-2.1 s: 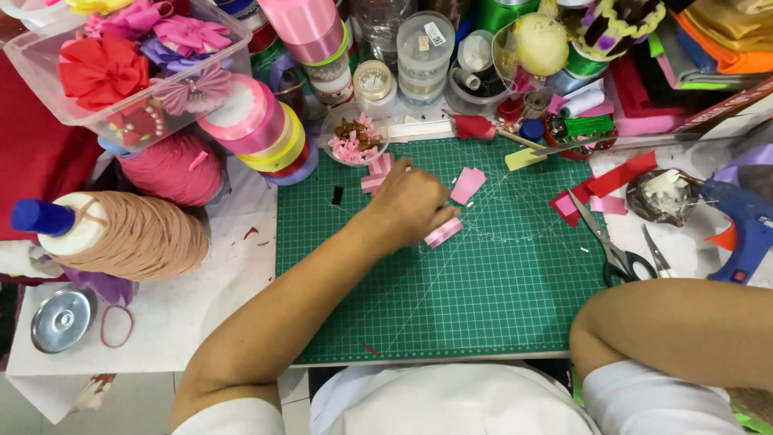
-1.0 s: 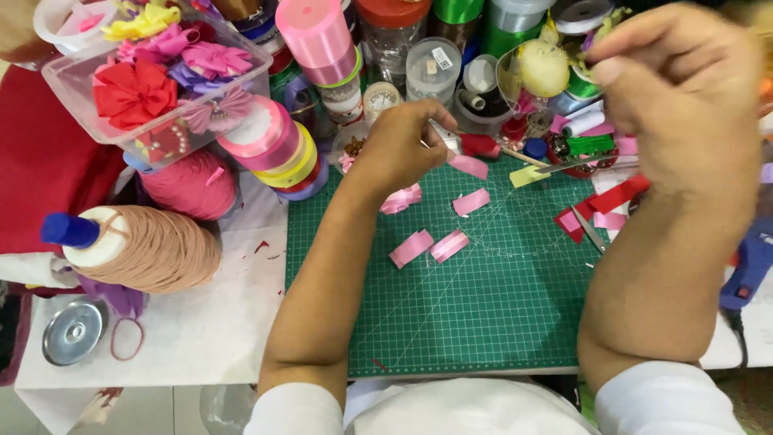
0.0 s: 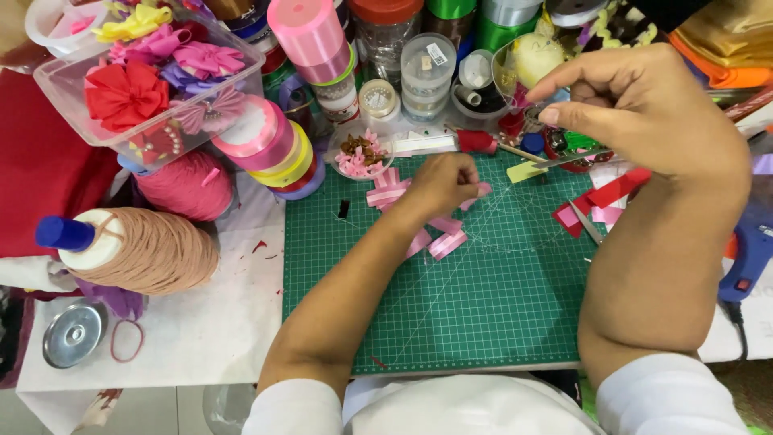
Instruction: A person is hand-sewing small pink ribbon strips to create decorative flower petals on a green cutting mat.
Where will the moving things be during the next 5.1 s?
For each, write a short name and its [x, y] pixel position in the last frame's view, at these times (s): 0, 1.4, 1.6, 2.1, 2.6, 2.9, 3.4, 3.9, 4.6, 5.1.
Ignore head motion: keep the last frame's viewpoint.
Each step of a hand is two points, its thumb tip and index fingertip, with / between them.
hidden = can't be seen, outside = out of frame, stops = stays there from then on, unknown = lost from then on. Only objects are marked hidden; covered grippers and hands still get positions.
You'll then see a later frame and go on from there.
pink satin ribbon strip: [475, 195] [440, 104] [453, 112] [468, 133] stops
left hand: [486, 189]/[474, 190] [443, 101]/[391, 45] [455, 115]/[402, 34] [465, 128]/[424, 32] [478, 132]/[428, 25] [474, 137]/[427, 29] [464, 134]/[421, 27] [475, 124]/[409, 21] stops
right hand: [542, 112]/[529, 104] [448, 137]/[446, 132] [465, 126]/[456, 124] [463, 119]/[477, 121] [470, 115]/[486, 108] [481, 117]/[483, 120] [471, 124]/[479, 132] [476, 116]/[485, 124] stops

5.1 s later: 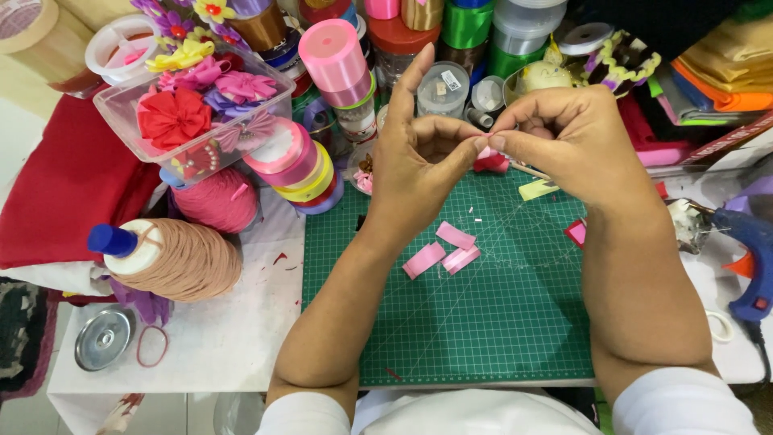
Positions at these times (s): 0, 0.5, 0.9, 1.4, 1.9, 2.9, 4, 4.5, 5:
pink satin ribbon strip: [486, 146] [483, 138] [479, 143] [465, 143] [464, 144] [466, 145] [444, 125] [318, 94] [373, 111]
sewing needle with pink thread: hidden hidden [490, 123] [479, 134] [479, 136] [478, 138] [531, 92] hidden hidden
left hand: [488, 140]/[428, 49] [495, 143]/[433, 50] [482, 136]/[417, 47] [464, 131]/[416, 55] [464, 133]/[419, 61] [468, 134]/[414, 57] [444, 115]/[375, 44] [308, 80]/[214, 30] [369, 100]/[300, 29]
right hand: [487, 136]/[494, 141] [488, 134]/[493, 140] [501, 118]/[493, 124] [490, 140]/[475, 126] [485, 143]/[476, 128] [476, 142]/[474, 136] [613, 71]/[617, 69] unknown

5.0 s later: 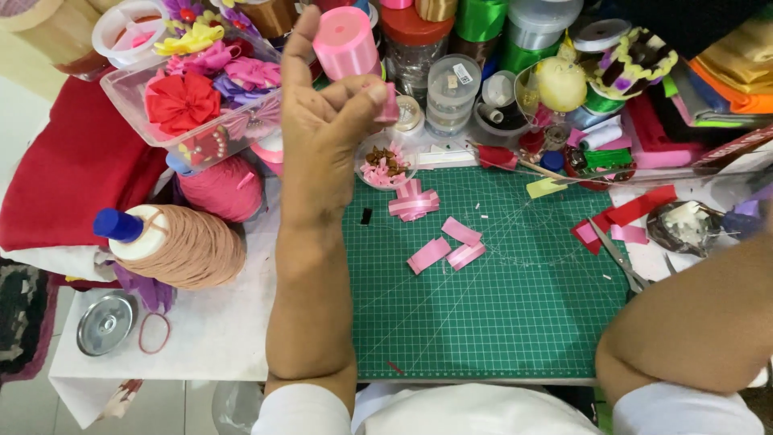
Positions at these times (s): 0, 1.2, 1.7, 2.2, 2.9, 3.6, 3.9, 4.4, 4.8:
pink satin ribbon strip: [386, 104] [466, 144] [470, 144] [476, 138] [405, 103] [357, 90] [412, 110] [472, 142] [473, 145]
left hand: [384, 93]/[315, 17] [467, 130]/[428, 49] [470, 133]/[424, 46] [479, 132]/[422, 44] [404, 90]/[321, 17] [350, 76]/[260, 14] [409, 94]/[329, 22] [474, 133]/[412, 37] [479, 136]/[419, 42]

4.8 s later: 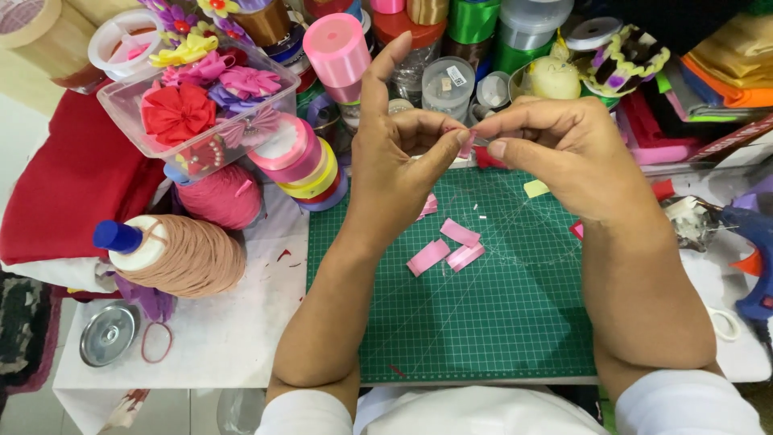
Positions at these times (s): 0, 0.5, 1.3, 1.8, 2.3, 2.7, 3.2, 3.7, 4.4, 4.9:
left hand: [470, 134]/[408, 42] [470, 134]/[409, 43] [471, 136]/[412, 42] [474, 137]/[402, 35] [466, 139]/[407, 39] [465, 140]/[412, 42] [470, 143]/[421, 53] [468, 143]/[422, 48] [468, 144]/[407, 38] [471, 139]/[411, 46]

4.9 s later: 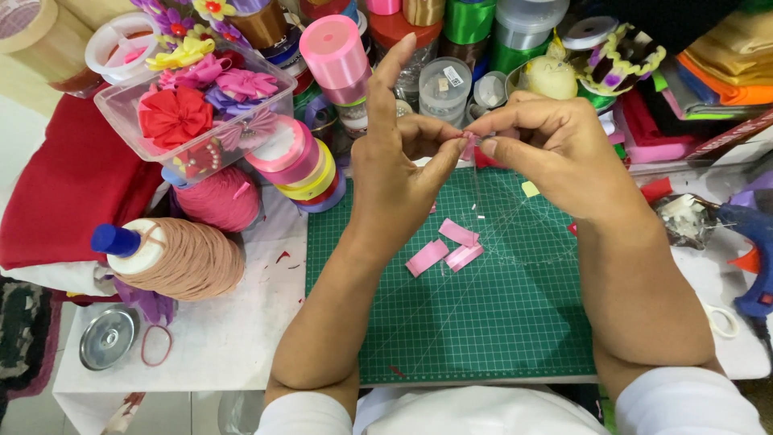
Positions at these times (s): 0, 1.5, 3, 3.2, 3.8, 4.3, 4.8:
pink satin ribbon strip: [469, 145] [467, 148] [472, 152] [471, 152] [481, 131] [478, 133] [478, 143]
left hand: [466, 139]/[405, 47] [461, 139]/[406, 54] [466, 144]/[418, 59] [467, 144]/[414, 54] [469, 135]/[407, 50] stops
right hand: [481, 143]/[467, 131] [481, 142]/[476, 139] [484, 149]/[481, 139] [486, 147]/[480, 138] [496, 124]/[490, 123] [491, 128]/[487, 124] [479, 133]/[484, 101]

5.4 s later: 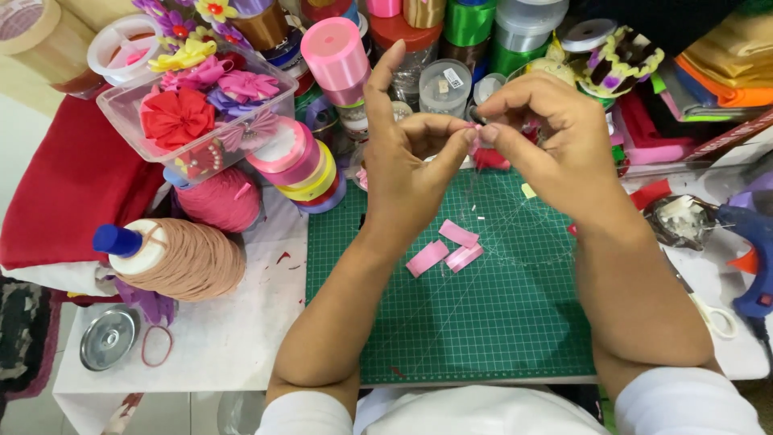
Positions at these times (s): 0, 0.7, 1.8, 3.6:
pink satin ribbon strip: [473, 139] [482, 152] [481, 145] [444, 118]
sewing needle with pink thread: [479, 126] [492, 142] [478, 131] hidden
left hand: [473, 130]/[401, 51] [477, 145]/[425, 58] [485, 145]/[438, 62] [441, 109]/[373, 44]
right hand: [481, 126]/[480, 117] [492, 151]/[488, 135] [482, 123]/[485, 124] unknown

